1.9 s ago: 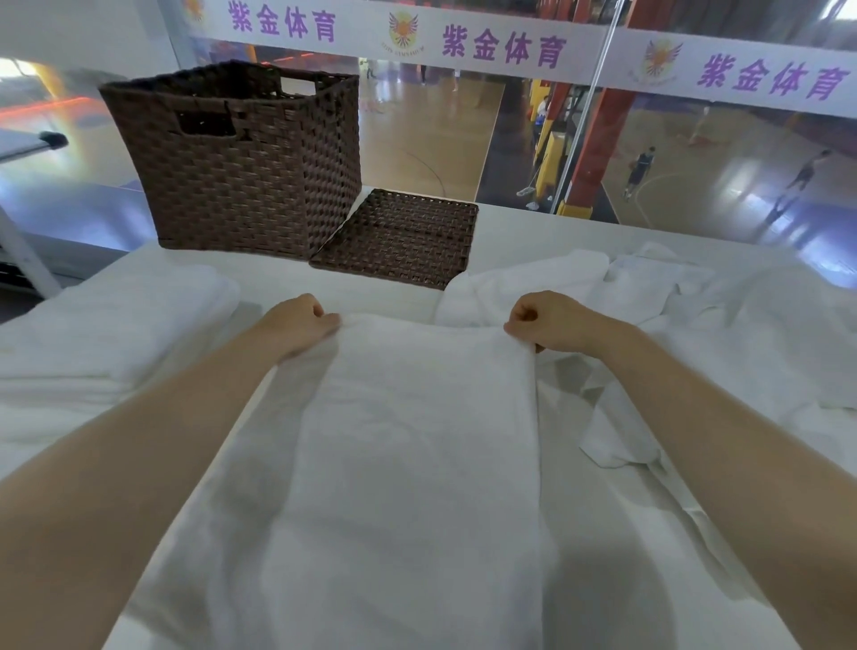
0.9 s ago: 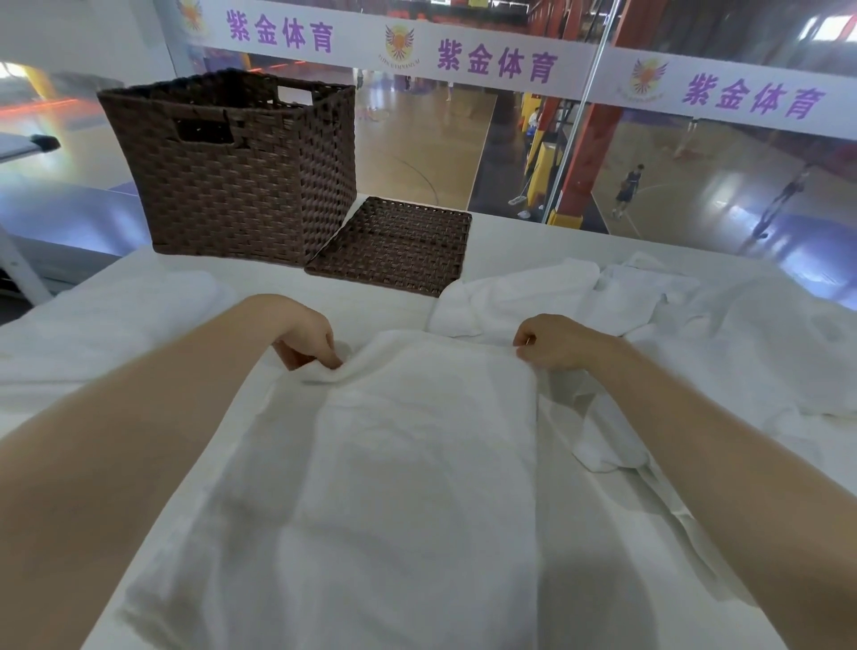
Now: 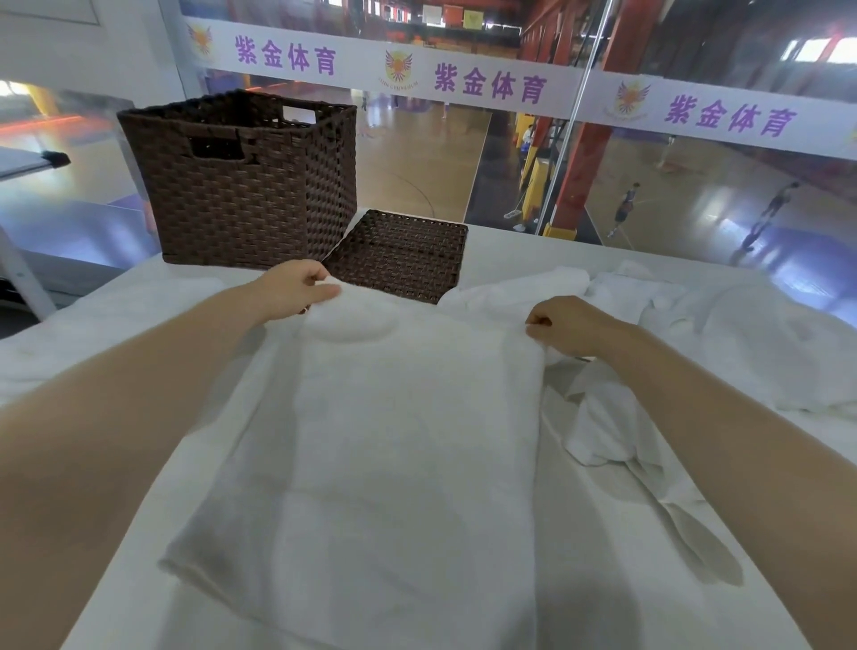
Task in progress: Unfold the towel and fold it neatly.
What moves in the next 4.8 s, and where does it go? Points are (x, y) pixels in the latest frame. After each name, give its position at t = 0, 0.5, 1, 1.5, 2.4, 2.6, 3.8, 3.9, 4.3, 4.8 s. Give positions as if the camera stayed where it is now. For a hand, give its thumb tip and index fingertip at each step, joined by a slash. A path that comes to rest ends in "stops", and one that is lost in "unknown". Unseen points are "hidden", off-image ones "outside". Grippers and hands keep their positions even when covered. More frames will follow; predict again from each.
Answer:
white terry towel: (399, 456) (410, 393) (394, 482) (384, 505) (394, 480) (388, 479) (359, 461) (344, 448) (305, 476) (306, 471)
left hand: (339, 287)/(326, 294) (318, 223)/(312, 231) (237, 449)/(265, 434) (224, 511)/(234, 507) (411, 552)/(412, 534) (518, 601)/(523, 555) (334, 446)/(352, 463) (293, 449)/(303, 469) (236, 501)/(217, 499) (235, 473)/(216, 472)
right hand: (529, 324)/(533, 334) (558, 252)/(554, 263) (520, 473)/(520, 483) (522, 556)/(524, 566) (538, 448)/(534, 432) (527, 425)/(532, 409) (393, 302)/(388, 308) (351, 308)/(355, 311) (271, 362)/(284, 361) (317, 370)/(289, 347)

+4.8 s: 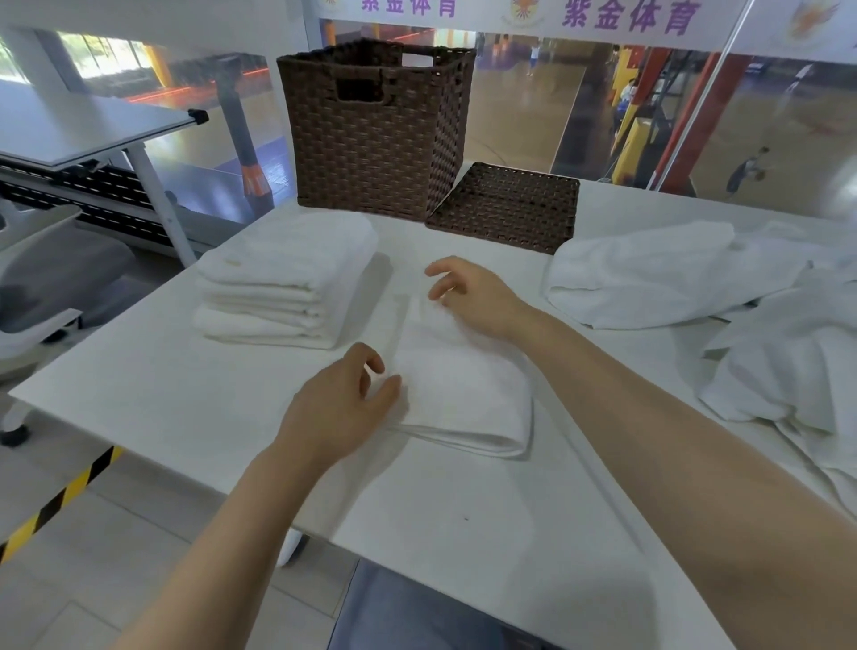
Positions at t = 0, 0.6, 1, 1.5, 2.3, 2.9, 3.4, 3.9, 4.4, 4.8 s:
white terry towel: (458, 381) (459, 379) (468, 394) (465, 326) (282, 213) (271, 224) (303, 217) (342, 225) stops
thin white towel: (645, 275) (645, 275) (645, 275) (645, 275) (645, 275) (645, 275) (645, 275) (645, 275) (645, 275) (661, 288)
left hand: (395, 375)/(379, 373) (448, 293)/(417, 298) (448, 332)/(430, 327) (433, 266)/(439, 261) (220, 270)/(224, 245) (216, 278)/(223, 250) (231, 269)/(247, 218) (474, 309)/(502, 276) (608, 360)/(609, 317) (595, 338)/(594, 350)
right hand: (455, 299)/(429, 277) (506, 316)/(523, 323) (507, 329)/(514, 339) (512, 262)/(500, 258) (316, 271)/(298, 245) (309, 292)/(298, 257) (381, 293)/(361, 237) (593, 343)/(592, 299) (729, 444)/(722, 407) (722, 440)/(713, 402)

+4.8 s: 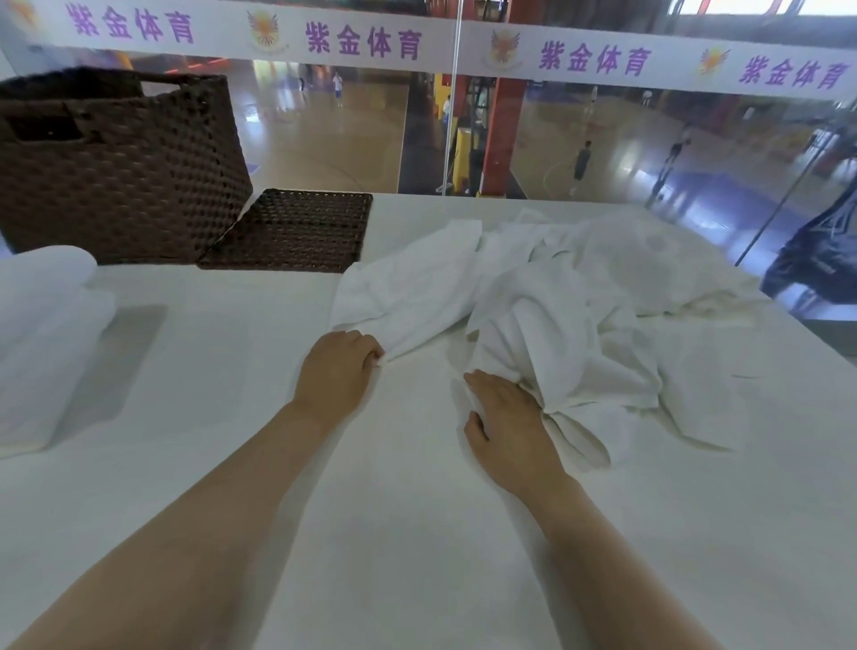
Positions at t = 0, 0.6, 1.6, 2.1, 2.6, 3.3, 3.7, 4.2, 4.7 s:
thin white towel: (415, 290) (394, 330) (299, 343) (283, 347) (282, 338) (273, 357) (274, 356) (252, 381) (258, 390)
left hand: (364, 351)/(371, 361) (358, 404)/(339, 368) (118, 388)/(133, 400) (149, 397)/(130, 354) (237, 413)/(249, 407) (235, 466)/(255, 436) (215, 456)/(235, 448) (189, 442)/(209, 433) (245, 492)/(250, 421)
right hand: (474, 417)/(469, 382) (391, 411)/(406, 375) (360, 358)/(398, 342) (386, 326)/(392, 325) (378, 274)/(377, 260) (386, 316)/(390, 329) (403, 328)/(412, 318) (332, 395)/(302, 406) (291, 364)/(330, 345)

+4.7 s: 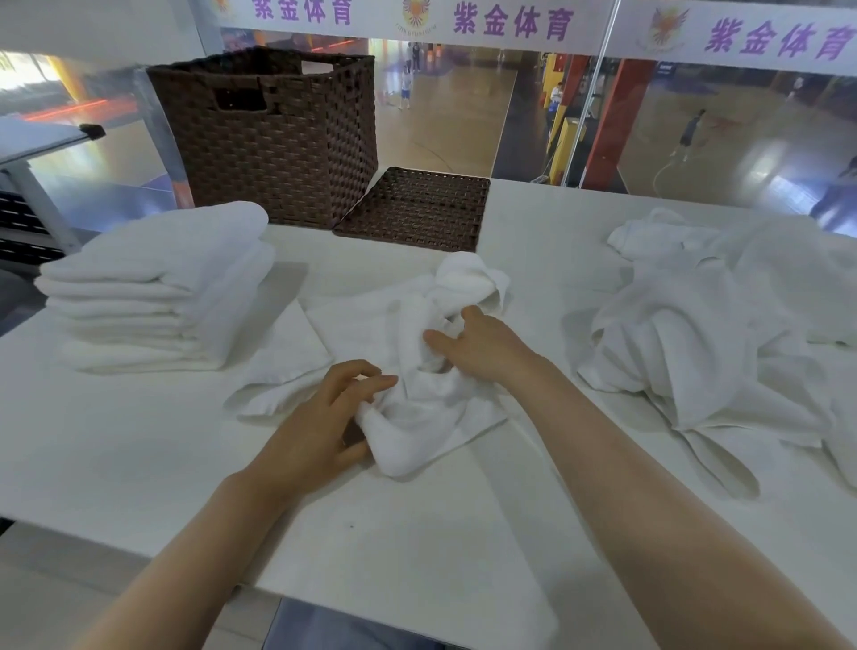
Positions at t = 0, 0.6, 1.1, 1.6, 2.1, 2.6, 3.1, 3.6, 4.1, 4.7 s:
thin white towel: (391, 351) (381, 353) (380, 344) (383, 344) (385, 348) (407, 358) (409, 348) (392, 318) (406, 223) (457, 124)
left hand: (381, 439)/(393, 377) (365, 402)/(395, 398) (369, 369)/(383, 370) (393, 388)/(377, 357) (398, 388)/(390, 369) (379, 373)/(377, 369) (360, 339)/(357, 333) (320, 175)/(319, 175) outside outside
right hand: (425, 332)/(455, 321) (443, 320)/(439, 309) (407, 329)/(411, 302) (395, 376)/(385, 366) (398, 377)/(411, 358) (524, 397)/(514, 369) (514, 377)/(498, 381) (575, 249)/(575, 229) (684, 33)/(633, 57) outside

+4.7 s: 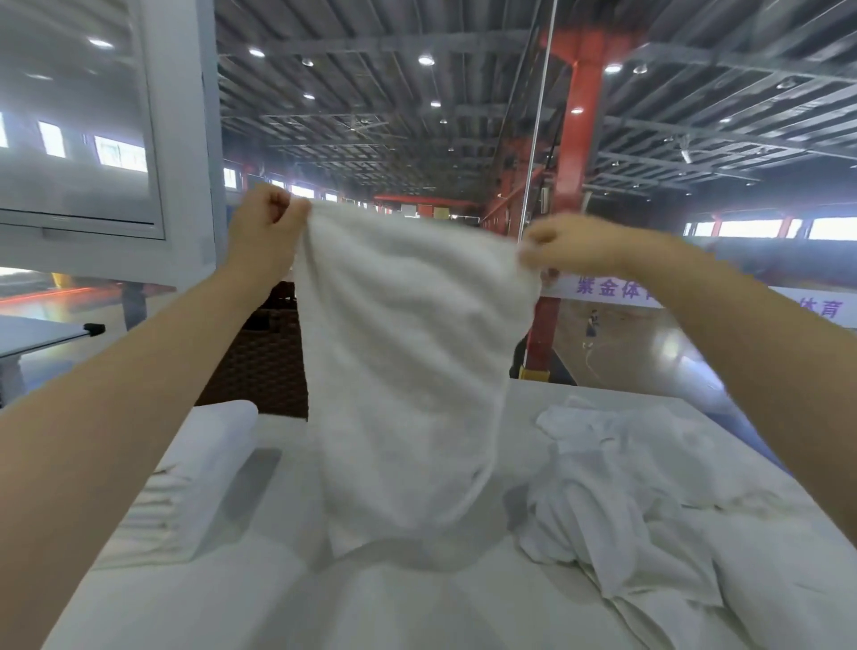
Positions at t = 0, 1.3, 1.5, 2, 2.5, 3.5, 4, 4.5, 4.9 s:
thin white towel: (408, 369) (404, 358) (411, 379) (429, 337) (406, 448) (404, 589) (419, 538) (422, 554) (420, 550)
left hand: (304, 201)/(301, 210) (297, 201)/(293, 217) (301, 201)/(299, 215) (326, 211)/(328, 207) (319, 383)/(314, 386) (291, 528)/(293, 532) (352, 443)/(352, 449) (355, 461)/(354, 464) (353, 461)/(351, 463)
right hand: (519, 258)/(534, 269) (504, 221)/(504, 225) (512, 217)/(513, 223) (524, 202)/(513, 196) (512, 419)/(496, 401) (513, 555)/(511, 556) (511, 460)/(499, 468) (506, 494)/(499, 488) (509, 491)/(499, 483)

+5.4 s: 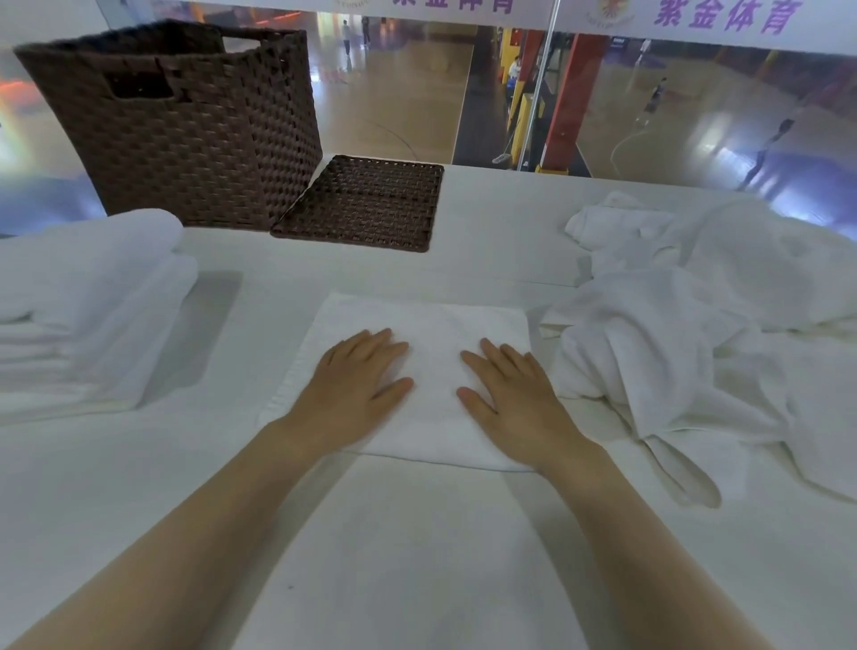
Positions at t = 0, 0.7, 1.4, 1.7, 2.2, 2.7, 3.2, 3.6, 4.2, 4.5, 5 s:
thin white towel: (422, 382) (406, 385) (398, 382) (353, 374) (330, 383) (332, 377) (352, 365) (318, 357) (253, 335) (241, 335) (241, 335)
left hand: (409, 381)/(405, 342) (530, 486)/(537, 442) (519, 437)/(512, 420) (405, 364)/(405, 345) (247, 390)/(249, 381) (261, 394)/(263, 353) (346, 370)/(346, 335) (304, 363)/(304, 324) (235, 343)/(238, 323) (283, 354)/(284, 324) (481, 423)/(485, 382)
right hand: (464, 390)/(464, 352) (527, 347)/(537, 352) (495, 323)/(508, 323) (438, 251)/(458, 258) (310, 272)/(315, 260) (318, 282)/(339, 242) (376, 360)/(408, 324) (318, 356)/(362, 313) (271, 339)/(290, 305) (348, 374)/(343, 335) (578, 397)/(562, 366)

